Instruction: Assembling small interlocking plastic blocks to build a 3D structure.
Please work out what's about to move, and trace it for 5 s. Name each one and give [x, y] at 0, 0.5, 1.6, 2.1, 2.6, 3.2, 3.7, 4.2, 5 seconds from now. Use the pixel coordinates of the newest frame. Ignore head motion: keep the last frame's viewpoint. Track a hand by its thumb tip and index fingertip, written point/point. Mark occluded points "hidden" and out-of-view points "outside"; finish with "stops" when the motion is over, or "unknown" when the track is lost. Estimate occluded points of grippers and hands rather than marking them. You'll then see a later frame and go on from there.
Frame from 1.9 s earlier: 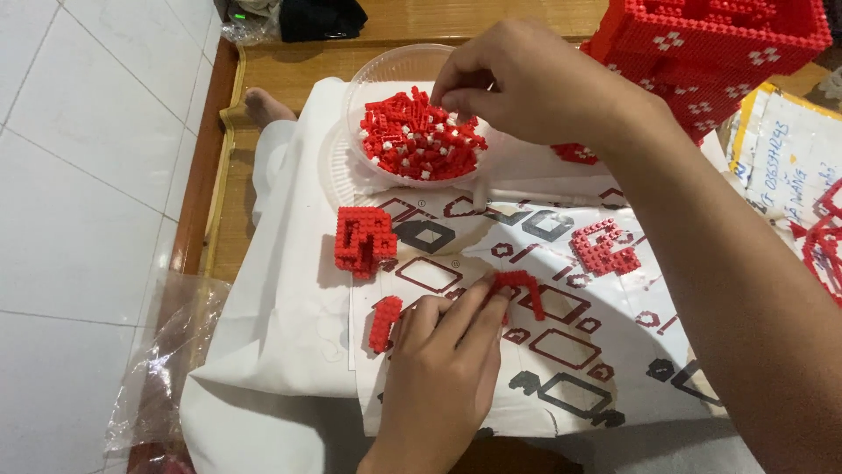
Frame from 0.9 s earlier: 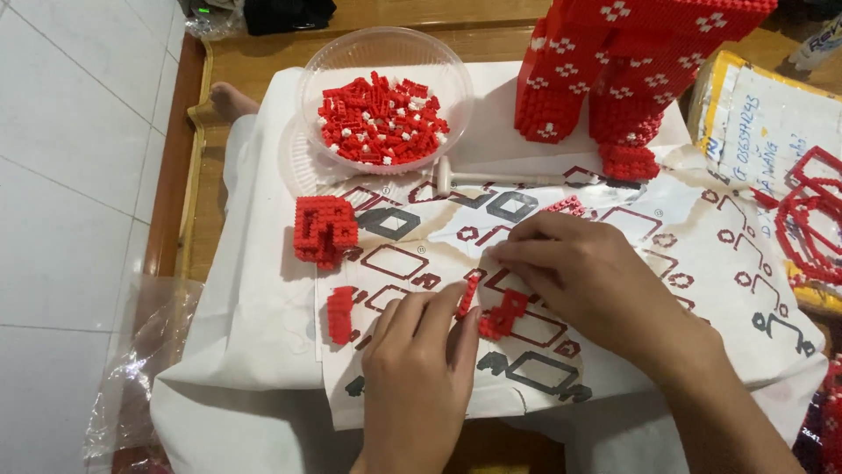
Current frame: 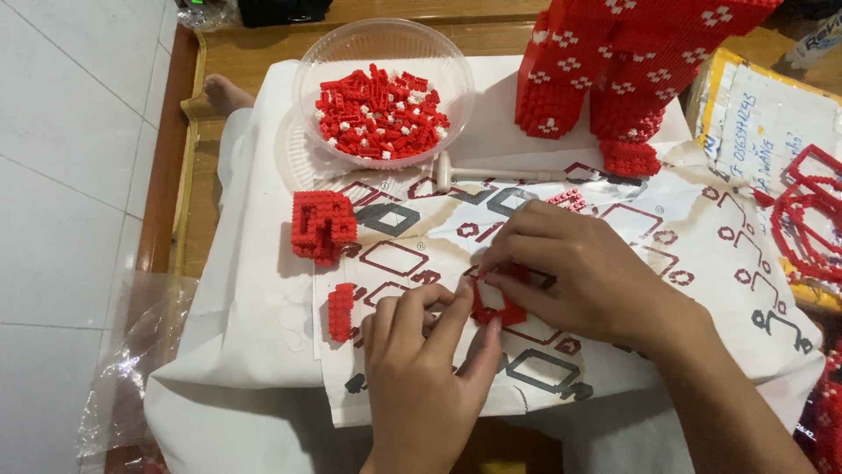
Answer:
flat red block frame assembly: [497, 302] [494, 302] [481, 305] [507, 312] [500, 315] [503, 318] [482, 338] [493, 339] [485, 329]
tiny red brick: hidden hidden hidden hidden hidden hidden [509, 244] [526, 298] [526, 308]
left hand: [492, 329]/[474, 293] [493, 329]/[474, 298] [487, 338]/[469, 310] [486, 337]/[476, 290] [476, 332]/[471, 299] [478, 337]/[474, 303] [461, 363]/[474, 327] [496, 374]/[482, 313] [489, 383]/[496, 310]
right hand: [499, 284]/[488, 269] [500, 288]/[485, 273] [487, 288]/[496, 289] [390, 67]/[354, 56] [394, 86]/[365, 79] [385, 86]/[377, 85] [517, 260]/[494, 244] [547, 312]/[527, 294] [550, 321]/[533, 303]

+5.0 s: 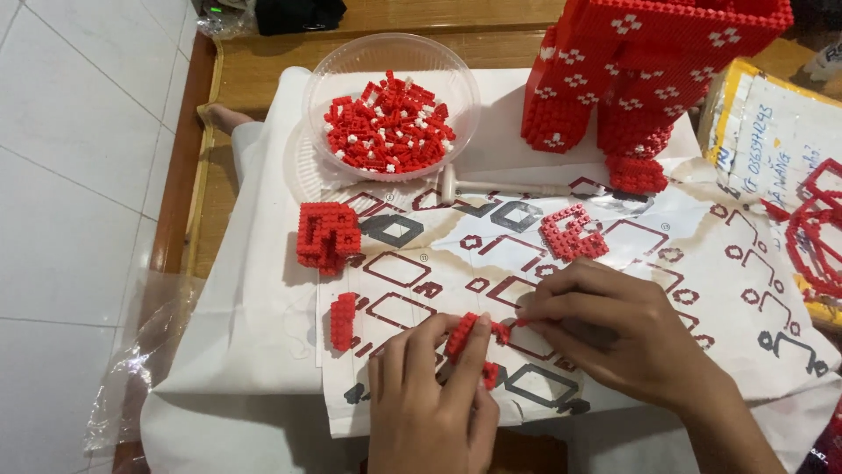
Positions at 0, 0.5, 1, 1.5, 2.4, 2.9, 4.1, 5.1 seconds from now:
flat red block frame assembly: [479, 342] [498, 316] [492, 308] [494, 305] [496, 301] [498, 302] [506, 302] [510, 303]
left hand: [482, 396]/[490, 323] [470, 352]/[494, 310] [493, 366]/[498, 316] [495, 350]/[500, 315] [491, 342]/[500, 301] [498, 343]/[507, 309] [502, 337]/[505, 306] [504, 339]/[507, 308]
right hand: [545, 336]/[528, 317] [547, 333]/[534, 326] [524, 350]/[512, 335] [525, 351]/[515, 319] [528, 349]/[528, 321] [525, 350]/[533, 319] [531, 343]/[527, 325] [531, 344]/[528, 326]

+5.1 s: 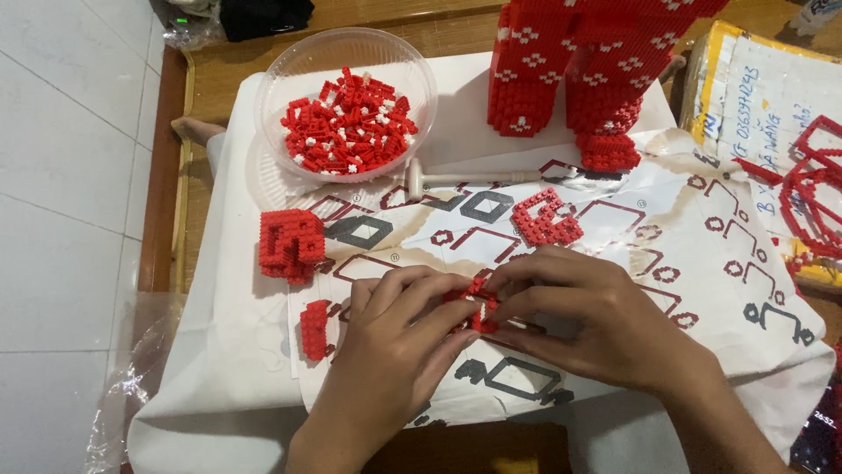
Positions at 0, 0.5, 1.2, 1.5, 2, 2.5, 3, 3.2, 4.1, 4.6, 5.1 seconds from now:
flat red block frame assembly: [479, 302] [480, 304] [481, 301] [477, 300] [470, 298] [464, 306] stops
left hand: [473, 339]/[475, 307] [472, 339]/[477, 307] [480, 329]/[477, 321] [482, 327]/[482, 318] [479, 349]/[482, 313] [483, 372]/[486, 321] [489, 368]/[488, 330] [495, 374]/[492, 327] [488, 376]/[483, 333] [490, 383]/[480, 328] [465, 346]/[466, 303]

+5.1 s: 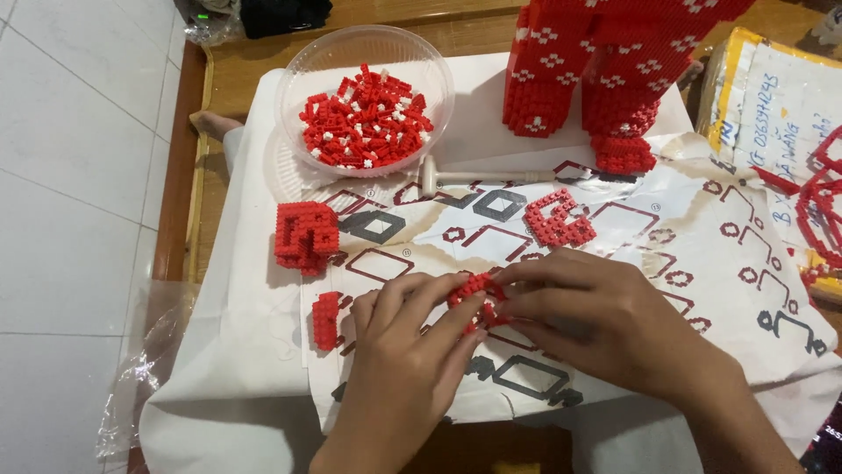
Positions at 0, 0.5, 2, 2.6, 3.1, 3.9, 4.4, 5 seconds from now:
flat red block frame assembly: [479, 299] [476, 298] [489, 304] [474, 306] [479, 317] [491, 332] [482, 262] [487, 261]
left hand: [481, 339]/[484, 296] [482, 337]/[482, 300] [498, 333]/[497, 303] [498, 334]/[495, 321] [498, 354]/[466, 294] [482, 349]/[493, 326] [480, 282]/[474, 254] [468, 277]/[467, 255]
right hand: [520, 336]/[501, 316] [514, 336]/[500, 321] [524, 337]/[519, 326] [512, 334]/[505, 323] [528, 319]/[509, 299] [517, 346]/[504, 318] [494, 283]/[492, 262] [484, 288]/[484, 263]

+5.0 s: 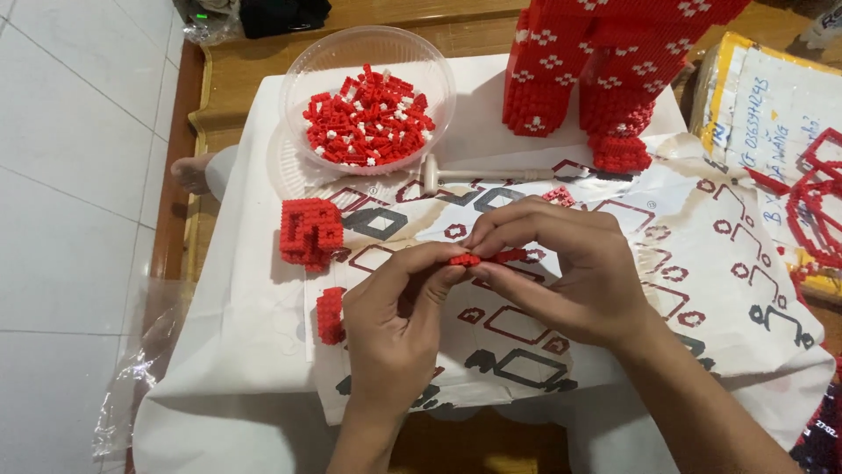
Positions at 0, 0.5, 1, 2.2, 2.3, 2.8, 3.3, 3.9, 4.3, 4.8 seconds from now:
flat red block frame assembly: [482, 258] [483, 258] [469, 262] [464, 307] [460, 308] [469, 333] [470, 340] [471, 324] [472, 309] [466, 310]
left hand: [463, 273]/[462, 252] [463, 274]/[464, 250] [470, 275]/[463, 253] [448, 286]/[416, 260] [488, 330]/[438, 287] [450, 377]/[467, 334] [457, 382]/[456, 364] [454, 364]/[456, 344] [454, 354]/[456, 329] [416, 317]/[415, 279]
right hand: [479, 285]/[479, 259] [478, 276]/[480, 257] [481, 285]/[483, 242] [514, 210]/[500, 205] [512, 212]/[499, 204] [478, 246]/[478, 244] [480, 245]/[481, 246] [497, 230]/[496, 229] stops

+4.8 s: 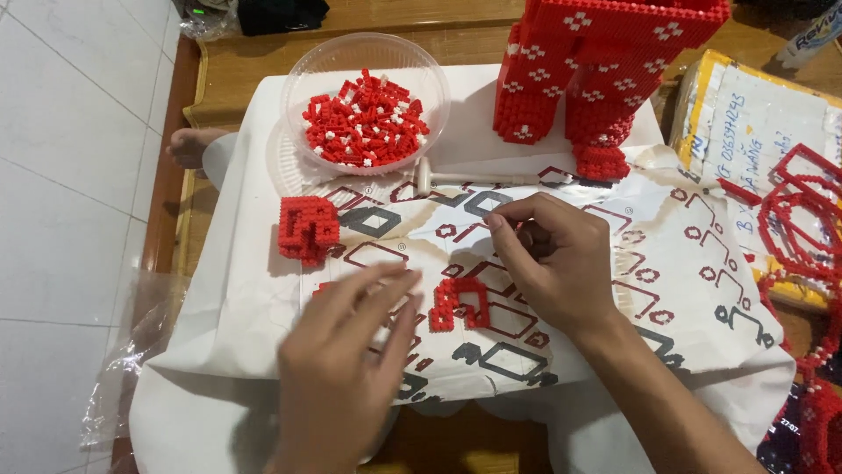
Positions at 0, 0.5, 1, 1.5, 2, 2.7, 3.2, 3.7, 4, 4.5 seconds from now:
tiny red brick: hidden hidden hidden hidden hidden [401, 162] [417, 205] [425, 301] hidden hidden
left hand: [414, 309]/[414, 272] [375, 121]/[381, 104] [361, 110]/[374, 100] [371, 110]/[376, 100] [375, 117]/[377, 109] [405, 180]/[409, 152] [412, 222]/[415, 209] [423, 319]/[425, 295] [461, 328]/[461, 313] [462, 335]/[461, 300]
right hand: [493, 225]/[491, 224] [493, 224]/[490, 226] [498, 224]/[495, 224] [498, 224]/[494, 223] [496, 225]/[493, 225] [496, 225]/[492, 225] [491, 226]/[490, 224] [501, 224]/[499, 225] [497, 309]/[495, 283] [494, 337]/[494, 294]

